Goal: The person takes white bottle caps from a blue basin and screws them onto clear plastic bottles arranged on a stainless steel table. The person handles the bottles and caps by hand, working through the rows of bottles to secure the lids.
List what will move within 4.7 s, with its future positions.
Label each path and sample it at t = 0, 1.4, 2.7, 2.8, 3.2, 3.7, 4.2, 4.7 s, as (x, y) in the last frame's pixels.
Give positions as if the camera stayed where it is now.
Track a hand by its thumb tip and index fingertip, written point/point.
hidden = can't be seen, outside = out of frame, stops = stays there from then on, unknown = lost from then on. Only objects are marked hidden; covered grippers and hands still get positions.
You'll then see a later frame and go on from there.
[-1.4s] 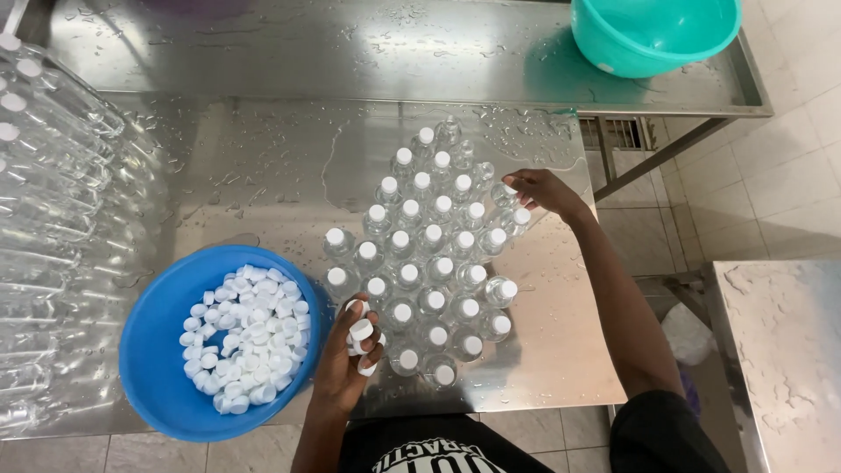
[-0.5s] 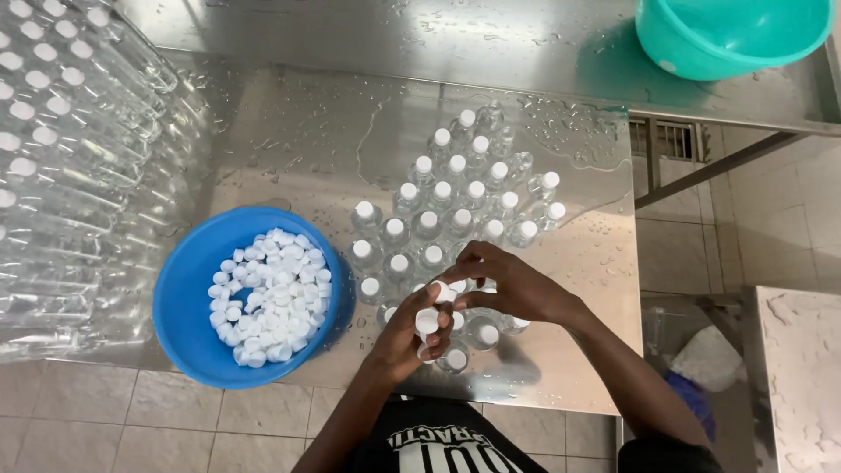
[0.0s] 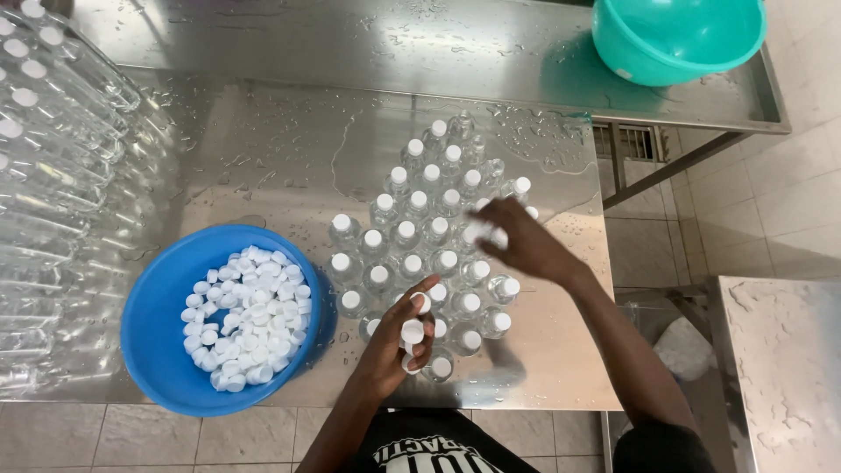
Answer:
handful of white caps: (413, 336) (414, 328) (383, 308) (385, 309) (398, 295) (399, 296) (286, 319) (239, 320)
white bottle cap: (474, 231) (499, 162) stops
white bottle cap: hidden (408, 267) (479, 140) (479, 143) (479, 144) (480, 137) stops
white bottle cap: hidden hidden hidden hidden hidden (394, 273) (463, 113) (465, 116)
left hand: (421, 301)/(437, 279) (415, 284)/(426, 296) (375, 272)/(388, 279) (375, 272)/(388, 279) (389, 257)/(404, 267) (390, 252)/(406, 264) (261, 289)/(277, 293) (225, 307)/(237, 306)
right hand: (476, 246)/(464, 214) (413, 272)/(400, 268) (475, 133)/(473, 135) (477, 136)/(473, 139) (479, 137)/(476, 135) (394, 284)/(389, 270) (460, 104)/(463, 113) (469, 113)/(466, 112)

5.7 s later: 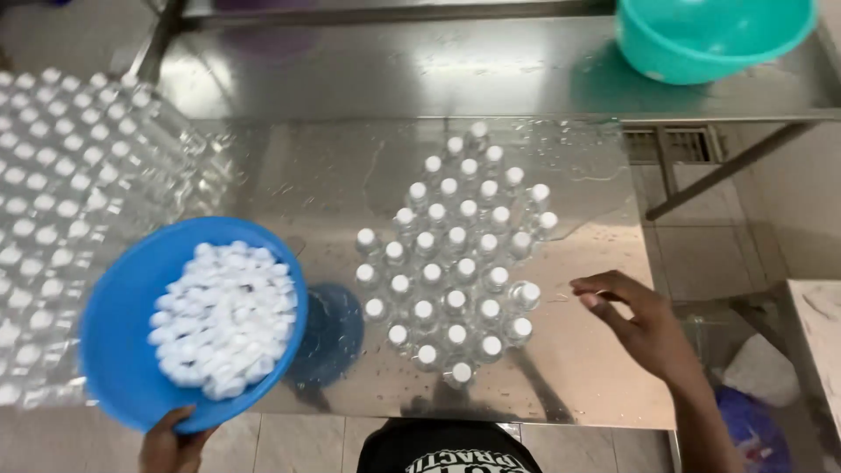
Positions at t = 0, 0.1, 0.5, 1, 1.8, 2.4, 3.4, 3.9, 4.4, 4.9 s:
blue basin of white caps: (193, 325) (164, 299) (412, 213) (689, 387) (640, 343) (420, 345) stops
clear bottle with white cap: (378, 311) (378, 311) (378, 311) (378, 311) (378, 311) (295, 316) (193, 360) (231, 357) (175, 371) (177, 389)
left hand: (191, 404)/(183, 389) (168, 389)/(160, 370) (345, 319)/(327, 337) (588, 371)/(582, 358) (377, 332)/(363, 322) (322, 325)/(325, 302) (263, 364)/(281, 339) (266, 383)/(279, 347) (204, 399)/(243, 349) (207, 405)/(256, 369)
right hand: (585, 300)/(574, 290) (589, 325)/(578, 311) (726, 428)/(692, 314) outside/(734, 465) (705, 389)/(725, 400) (461, 373)/(479, 359) (258, 306)/(252, 300) (296, 309)/(308, 308) (287, 359)/(273, 331) (253, 337)/(287, 356)

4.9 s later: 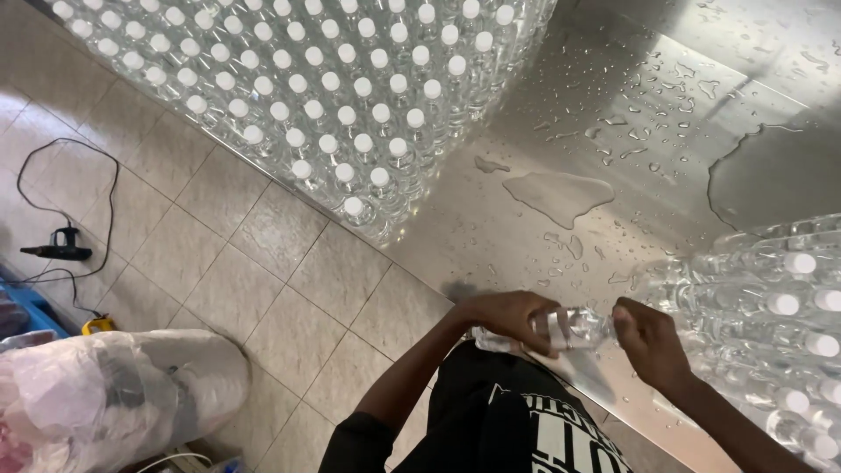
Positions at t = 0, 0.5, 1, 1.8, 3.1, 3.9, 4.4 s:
clear bottle with white cap: (552, 330) (549, 339) (536, 219) (474, 136) hidden hidden hidden
clear bottle with white cap: (729, 305) (729, 305) (729, 305) (729, 305) (547, 286) (545, 373) (560, 343)
left hand: (552, 354)/(569, 328) (545, 359)/(565, 343) (551, 235)/(542, 211) (469, 128)/(474, 124) (563, 311)/(555, 288) (523, 377)/(560, 405) (570, 354)/(594, 344)
right hand: (617, 310)/(625, 342) (614, 318)/(617, 357) (670, 319)/(645, 367) (719, 350)/(723, 346) (625, 285)/(616, 256) (621, 407)/(633, 375) (594, 379)/(611, 402)

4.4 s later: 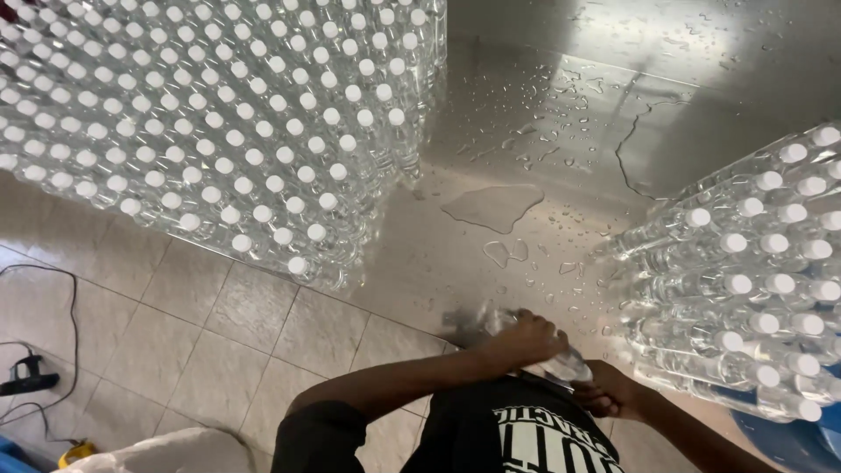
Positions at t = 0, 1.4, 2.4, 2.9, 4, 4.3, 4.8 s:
clear bottle with white cap: (657, 234) (642, 235) (518, 301) (534, 327) (507, 384) (500, 329) (434, 271)
left hand: (542, 352)/(561, 337) (482, 253)/(464, 225) (535, 325)/(529, 301) (531, 359)/(531, 316) (488, 411)/(507, 415) (476, 337)/(494, 307) (447, 287)/(430, 267)
right hand: (570, 371)/(589, 388) (636, 230)/(656, 219) (562, 264)/(550, 246) (581, 295)/(586, 314) (573, 373)/(579, 367) (534, 309)/(544, 339) (428, 263)/(435, 242)

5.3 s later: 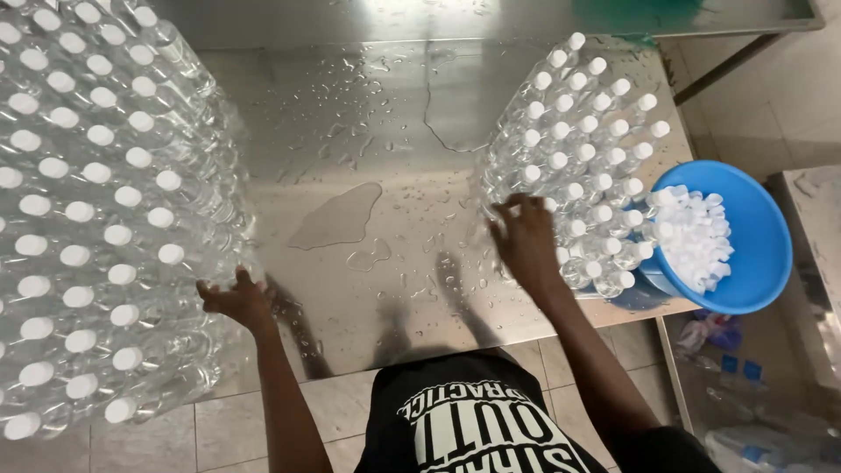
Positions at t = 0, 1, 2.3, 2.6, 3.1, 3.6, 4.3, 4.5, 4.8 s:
clear bottle with white cap: (528, 226) (408, 333) (391, 302) (290, 310) (230, 305) hidden hidden hidden hidden
clear bottle with white cap: (518, 191) (518, 191) (518, 191) (518, 191) (519, 180) (438, 272) (399, 301) (408, 312) (413, 336)
left hand: (239, 266)/(200, 282) (418, 365)/(408, 316) (390, 324)/(375, 289) (336, 302)/(285, 304) (244, 282)/(211, 303) (442, 320)/(400, 248) (413, 301)/(409, 283) (420, 320)/(422, 289) (424, 349)/(437, 316)
right hand: (491, 222)/(492, 207) (451, 311)/(449, 299) (417, 287)/(406, 284) (357, 317)/(340, 303) (517, 174)/(530, 160) (453, 254)/(454, 236) (428, 256)/(412, 243) (430, 254)/(416, 245) (449, 287)/(449, 277)

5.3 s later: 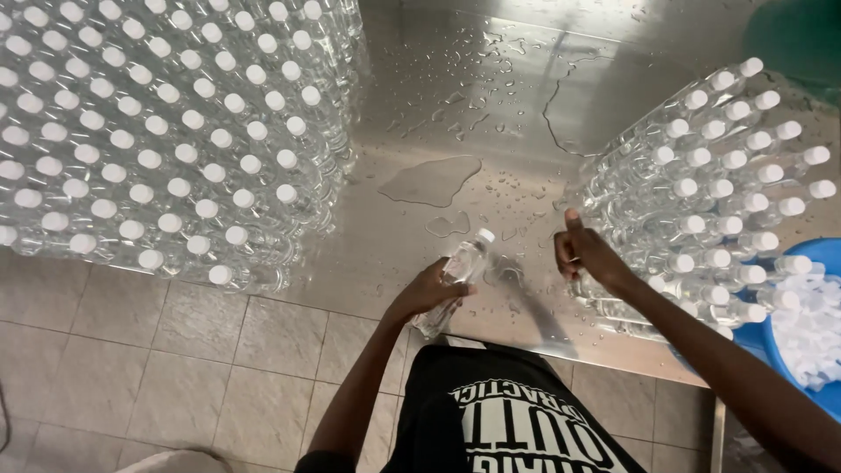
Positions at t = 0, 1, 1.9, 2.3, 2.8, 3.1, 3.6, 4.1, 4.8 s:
clear bottle with white cap: (455, 280) (446, 345) (297, 258) (305, 252) hidden hidden hidden hidden hidden
clear bottle with white cap: (633, 181) (633, 181) (633, 181) (647, 174) (522, 252) (476, 304) (472, 328) (470, 328) (331, 290)
left hand: (478, 288)/(462, 259) (445, 356)/(470, 371) (326, 243)/(274, 258) (322, 246)/(289, 259) (512, 311)/(492, 231) (471, 337)/(490, 289) (465, 356)/(492, 319) (469, 367)/(475, 317) (348, 282)/(319, 279)
right hand: (574, 209)/(567, 264) (500, 315)/(506, 292) (533, 264)/(535, 282) (651, 153)/(671, 141) (552, 249)/(557, 226) (534, 288)/(526, 266) (530, 318)/(523, 293) (516, 287)/(540, 319) (316, 297)/(314, 268)

